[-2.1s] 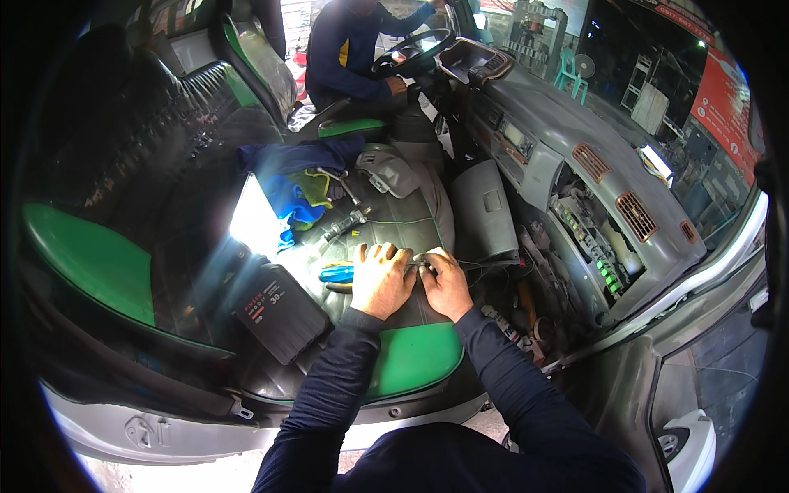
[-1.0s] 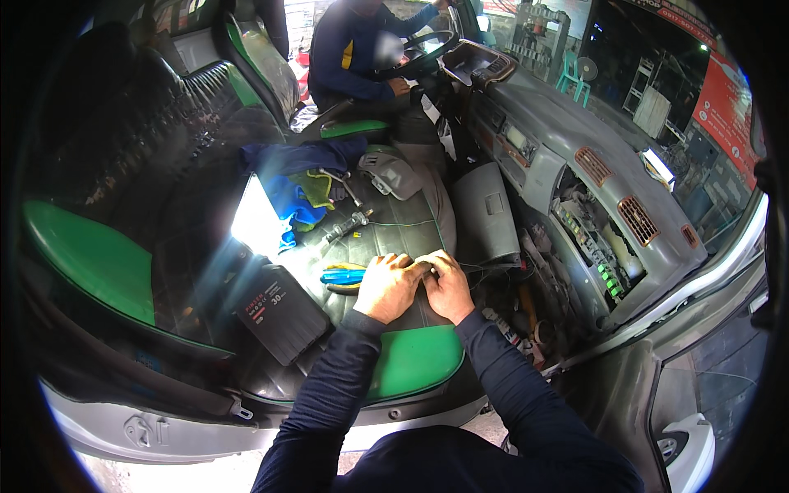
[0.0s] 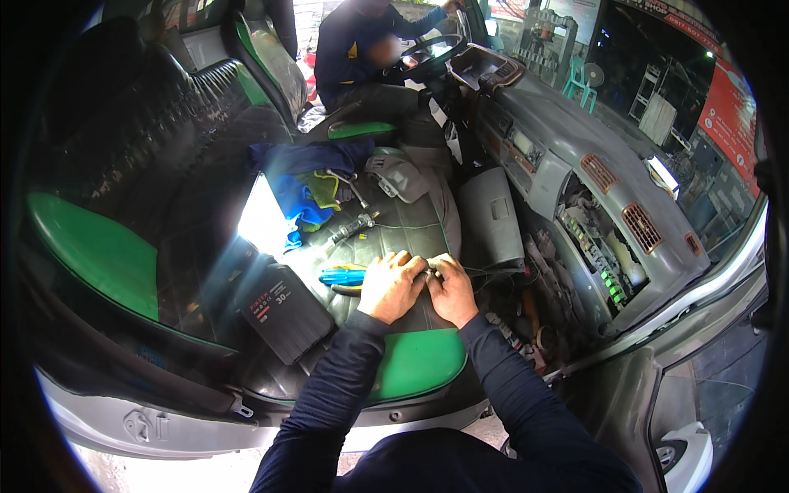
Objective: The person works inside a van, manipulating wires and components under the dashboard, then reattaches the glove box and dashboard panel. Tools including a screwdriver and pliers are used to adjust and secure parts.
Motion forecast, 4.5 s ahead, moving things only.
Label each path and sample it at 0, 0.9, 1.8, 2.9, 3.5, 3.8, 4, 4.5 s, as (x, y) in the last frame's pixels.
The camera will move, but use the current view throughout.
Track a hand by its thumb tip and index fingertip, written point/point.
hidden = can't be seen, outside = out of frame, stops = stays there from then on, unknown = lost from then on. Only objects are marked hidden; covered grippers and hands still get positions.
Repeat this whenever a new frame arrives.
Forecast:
left hand: (424, 277)/(420, 267) (422, 275)/(417, 269) (421, 275)/(412, 268) (416, 274)/(411, 266) (407, 268)/(405, 261) (420, 269)/(418, 264) (415, 271)/(412, 266) (417, 289)/(414, 271)

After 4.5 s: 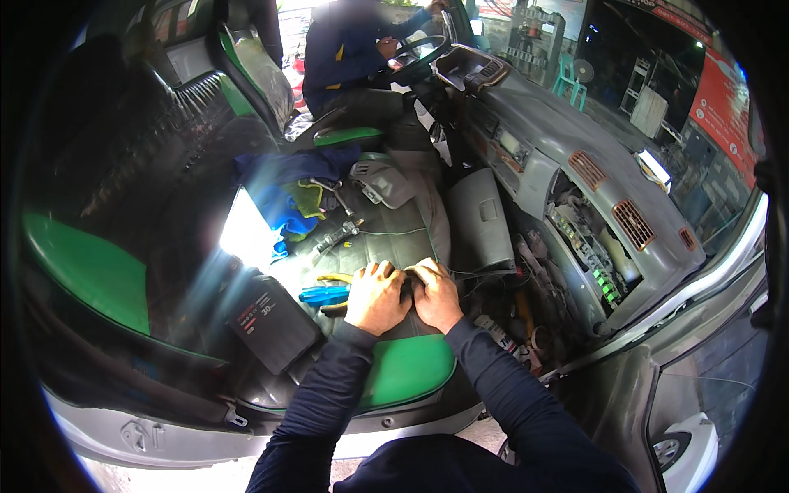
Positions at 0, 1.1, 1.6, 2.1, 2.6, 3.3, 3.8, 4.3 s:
small connector with thin wires: (411, 276) (466, 264) (445, 262) (448, 268) stops
left hand: (405, 295)/(401, 277) (482, 268)/(486, 251) (458, 265)/(459, 251) (456, 275)/(451, 265) stops
right hand: (416, 281)/(408, 271) (401, 286)/(403, 270) (401, 289)/(405, 270) (405, 288)/(407, 264) (402, 289)/(405, 263) stops

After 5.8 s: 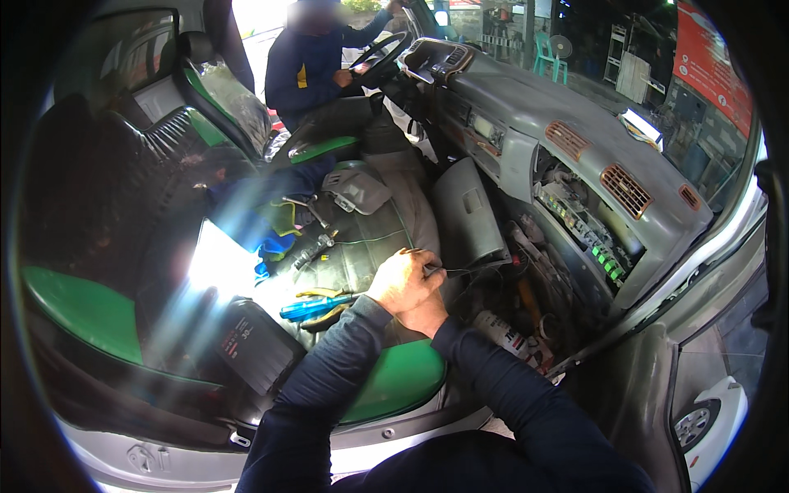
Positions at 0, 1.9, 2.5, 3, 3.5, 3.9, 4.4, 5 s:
right hand: (389, 296)/(390, 268) (390, 297)/(390, 272) (388, 294)/(389, 271) (391, 293)/(391, 269) (391, 297)/(391, 269) (389, 300)/(391, 271) (404, 280)/(406, 268) (401, 293)/(400, 269)

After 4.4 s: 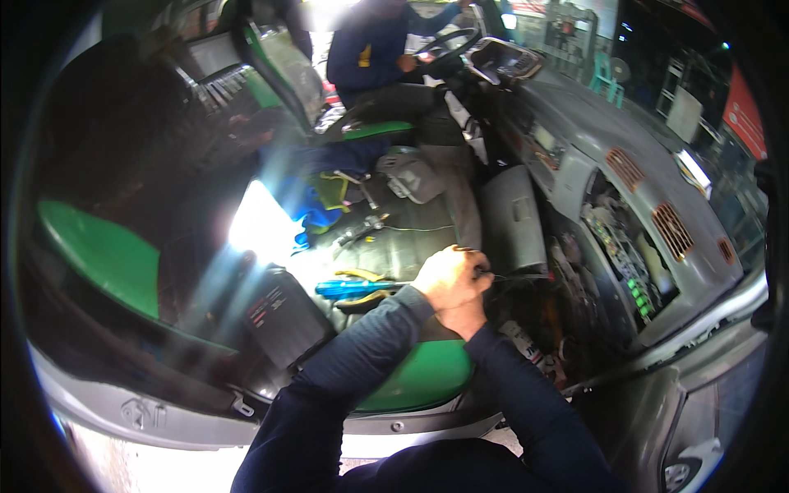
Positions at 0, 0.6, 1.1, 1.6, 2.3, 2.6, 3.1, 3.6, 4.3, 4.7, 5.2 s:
small connector with thin wires: (481, 270) (481, 271) (481, 272) (477, 273) (474, 272) (477, 272) (490, 269) (494, 271) (494, 286) (492, 291) (486, 293)
right hand: (443, 275)/(447, 264) (437, 288)/(441, 264) (437, 288)/(438, 266) (429, 294)/(436, 264) (426, 293)/(434, 265) (428, 290)/(435, 262) (442, 291)/(446, 265) (453, 341)/(465, 317) (453, 352)/(464, 328) (449, 356)/(460, 331) (445, 361)/(456, 331)

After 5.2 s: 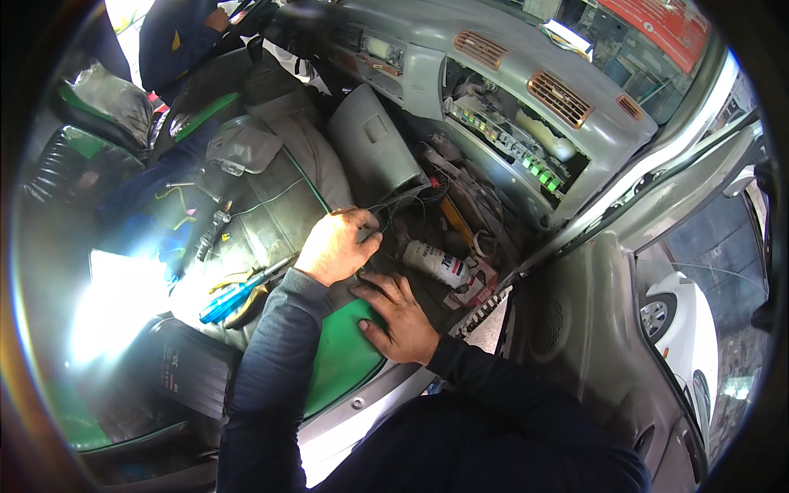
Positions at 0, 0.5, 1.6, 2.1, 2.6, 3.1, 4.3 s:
small connector with thin wires: (367, 233) (366, 238) (343, 224) (348, 228) (352, 226) (354, 226) hidden
left hand: (376, 237)/(371, 226) (375, 242)/(369, 234) (351, 222)/(347, 212) (352, 233)/(349, 219) (356, 232)/(351, 218) (359, 235)/(353, 215) (354, 176)/(368, 192)
right hand: (361, 323)/(355, 287) (367, 323)/(353, 291) (427, 174)/(429, 166) (371, 140)/(382, 139) (380, 141)/(385, 145) (381, 140)/(382, 145) (372, 129)/(377, 127)

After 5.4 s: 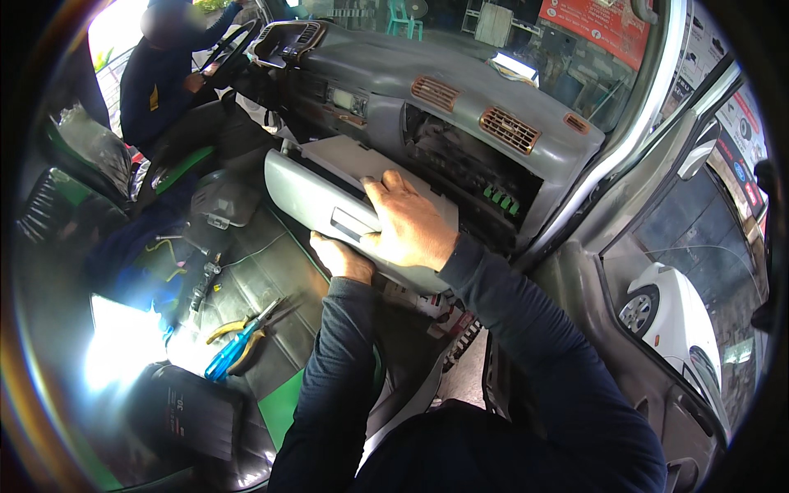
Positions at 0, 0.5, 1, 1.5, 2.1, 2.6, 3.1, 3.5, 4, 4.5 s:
gray plastic glove box: (362, 207) (349, 188) (363, 206) (346, 194) (351, 201) (364, 203) (385, 208) (434, 196) (457, 181) (455, 161)
left hand: (314, 227)/(332, 206) (335, 211)/(320, 226) (336, 223)/(325, 236) (331, 219)/(332, 220) (329, 213)/(328, 227) (324, 226)/(337, 221) (337, 228)/(369, 206) (357, 218)/(392, 202) (389, 206)/(431, 196) (410, 187)/(456, 180)
right hand: (370, 234)/(370, 181) (371, 174)/(367, 149) (370, 193)/(376, 182) (348, 184)/(359, 163) (358, 197)/(372, 174) (364, 187)/(370, 151) (348, 248)/(338, 211) (379, 231)/(371, 206) (395, 216)/(391, 197) (433, 198)/(423, 172)

